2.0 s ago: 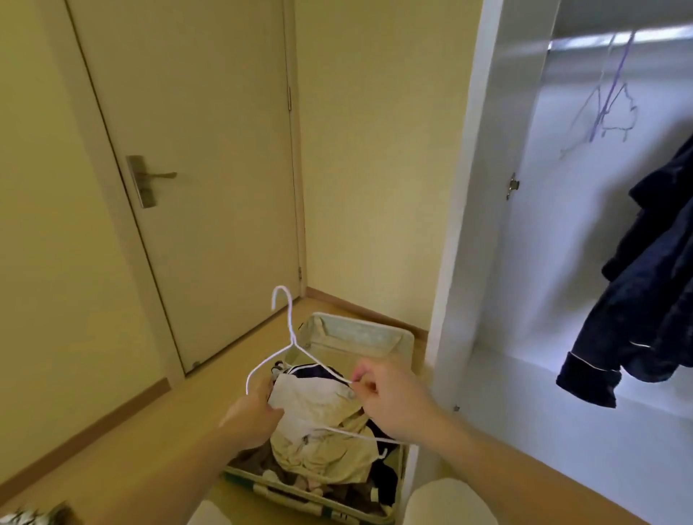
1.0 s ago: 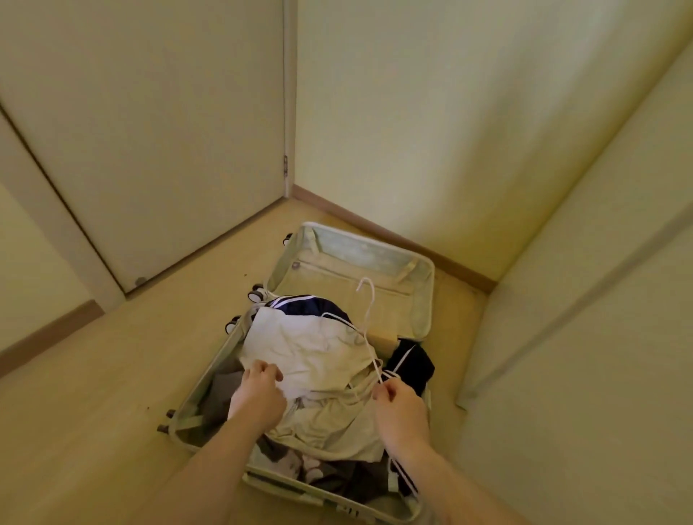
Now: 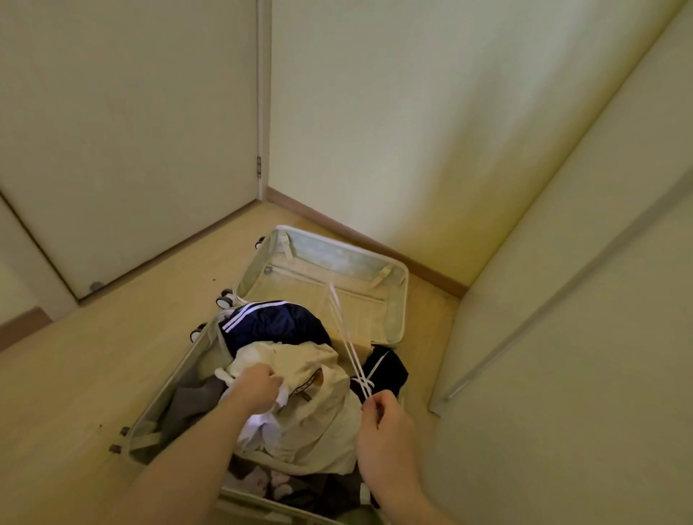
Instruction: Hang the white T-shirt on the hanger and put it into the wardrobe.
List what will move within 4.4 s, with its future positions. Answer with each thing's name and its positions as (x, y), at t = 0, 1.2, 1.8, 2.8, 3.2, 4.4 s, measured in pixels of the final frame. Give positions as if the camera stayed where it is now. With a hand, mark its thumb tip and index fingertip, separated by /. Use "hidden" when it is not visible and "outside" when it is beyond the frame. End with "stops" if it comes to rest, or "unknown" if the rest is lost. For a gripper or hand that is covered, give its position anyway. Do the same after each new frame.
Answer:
white wire hanger: (352, 352) hidden outside outside outside outside
white T-shirt: (298, 406) outside outside outside outside outside

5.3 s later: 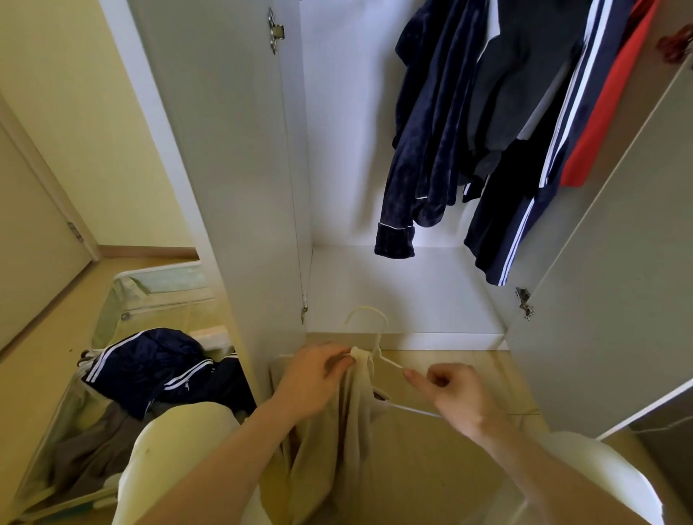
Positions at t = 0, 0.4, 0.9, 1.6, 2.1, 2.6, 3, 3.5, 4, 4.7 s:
white wire hanger: (379, 381) (391, 353) (382, 345) (373, 329) (378, 342) (370, 357) (371, 349) (383, 321) (411, 206) outside
white T-shirt: (330, 438) (337, 433) (352, 433) (387, 416) (389, 407) (371, 410) (382, 402) (392, 384) (457, 287) (571, 152)
left hand: (354, 355)/(364, 353) (354, 343)/(367, 341) (347, 340)/(360, 347) (342, 335)/(349, 346) (357, 353)/(345, 377) (353, 354)/(346, 378) (356, 348)/(344, 374) (360, 317)/(344, 342) (391, 193)/(364, 222) (483, 2)/(452, 31)
right hand: (405, 372)/(440, 399) (397, 423)/(401, 417) (393, 436)/(394, 431) (464, 356)/(464, 358) (482, 338)/(480, 331) (395, 410)/(398, 405) (382, 419)/(382, 423) (450, 319)/(443, 304) (556, 214)/(567, 235) outside

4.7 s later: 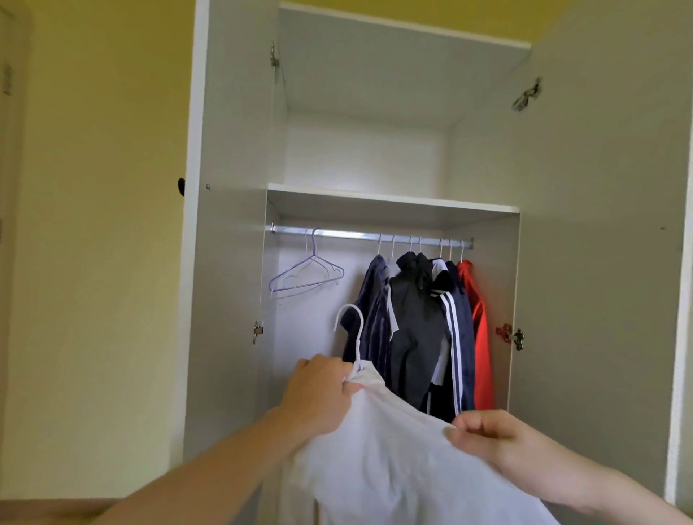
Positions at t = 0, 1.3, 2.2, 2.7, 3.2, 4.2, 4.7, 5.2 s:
white wire hanger: (363, 390) (374, 260) (369, 254) (367, 269) stops
white T-shirt: (395, 465) (360, 337) (367, 325) (358, 338) (368, 338) stops
left hand: (356, 375)/(342, 389) (330, 238)/(330, 223) (314, 209)/(316, 181) (305, 211)/(315, 183) stops
right hand: (440, 431)/(470, 455) (384, 276)/(386, 281) (377, 254)/(375, 258) (374, 271)/(377, 269) (369, 267)/(374, 262) (289, 276)/(291, 281) (289, 268)/(288, 275) (277, 259)/(277, 268)

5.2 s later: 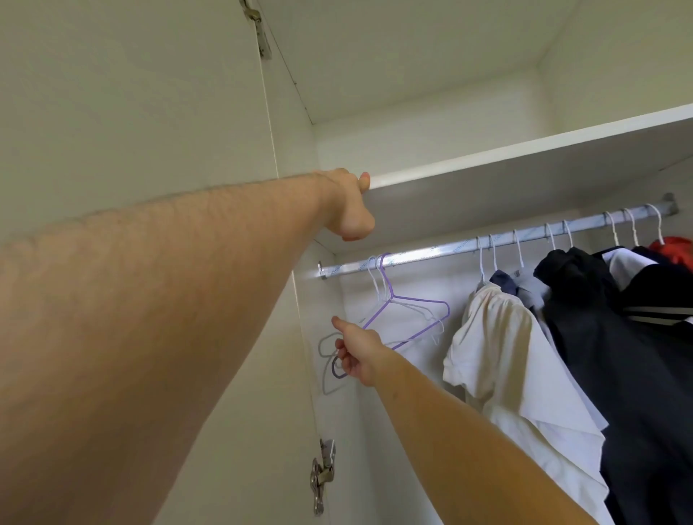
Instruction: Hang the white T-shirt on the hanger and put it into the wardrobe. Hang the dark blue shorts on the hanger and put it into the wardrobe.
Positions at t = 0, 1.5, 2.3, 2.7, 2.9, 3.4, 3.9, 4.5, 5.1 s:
pale grey-white wire hanger: (377, 325) (507, 360) hidden hidden hidden hidden outside outside outside
left hand: (347, 227)/(365, 172) (390, 341)/(399, 273) unknown
right hand: (332, 321)/(336, 337) (495, 386)/(505, 399) unknown

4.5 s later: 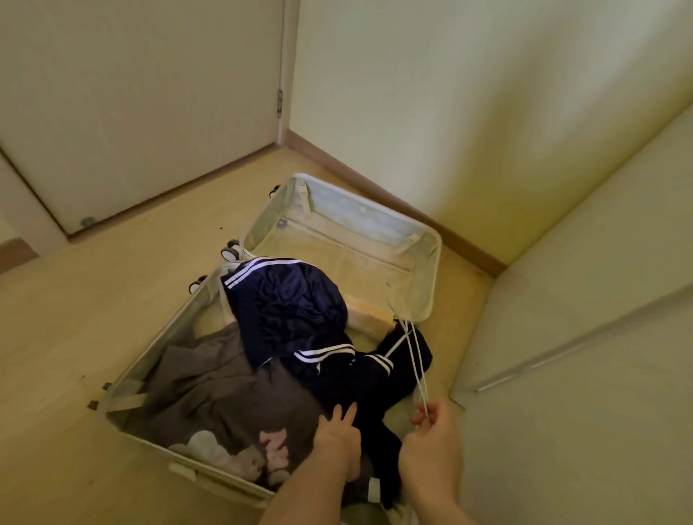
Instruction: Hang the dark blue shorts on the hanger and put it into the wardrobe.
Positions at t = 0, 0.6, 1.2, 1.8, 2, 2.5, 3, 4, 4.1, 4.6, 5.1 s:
pale grey-white wire hanger: (414, 363) (429, 352) outside hidden hidden hidden hidden hidden hidden hidden hidden
dark blue shorts with white stripes: (325, 346) (326, 353) outside outside outside outside hidden outside outside outside outside
left hand: (344, 460)/(349, 428) (333, 394)/(318, 396) unknown
right hand: (424, 435)/(415, 410) (438, 414)/(425, 399) unknown

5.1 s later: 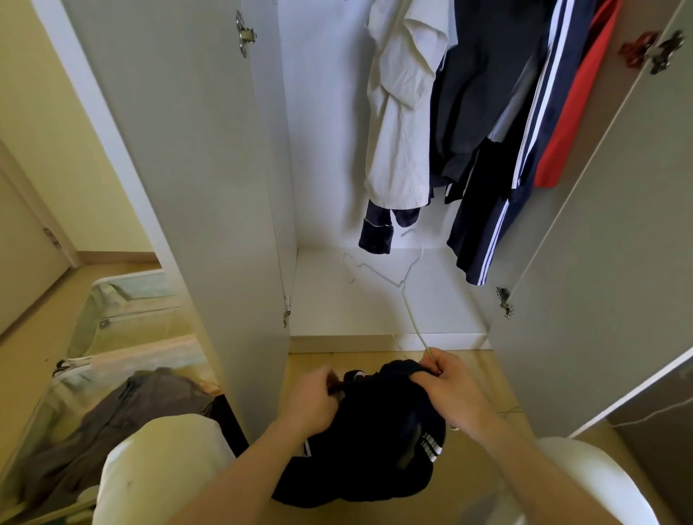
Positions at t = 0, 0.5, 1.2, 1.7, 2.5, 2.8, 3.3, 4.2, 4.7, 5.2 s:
pale grey-white wire hanger: (401, 308) (415, 327) (391, 370) (401, 359) (395, 370) (378, 382) (371, 372) (400, 362) (380, 370) (380, 380)
dark blue shorts with white stripes: (368, 433) (322, 428) (296, 436) (297, 431) (294, 430) (318, 425) (325, 427) (304, 403) (347, 415) (311, 405)
left hand: (334, 395)/(340, 389) (313, 354)/(314, 369) (280, 363)/(281, 362) (282, 358)/(288, 349) (285, 352)/(283, 349) (325, 349)/(333, 344) (325, 344)/(328, 318) (280, 309)/(273, 294) (357, 344)/(349, 313) (332, 341)/(336, 349)
right hand: (417, 377)/(435, 377) (444, 363)/(466, 390) (449, 374)/(459, 402) (453, 364)/(459, 388) (450, 367)/(455, 391) (419, 381)/(429, 407) (407, 383)/(437, 417) (450, 373)/(490, 407) (413, 377)/(441, 420) (413, 378)/(436, 419)

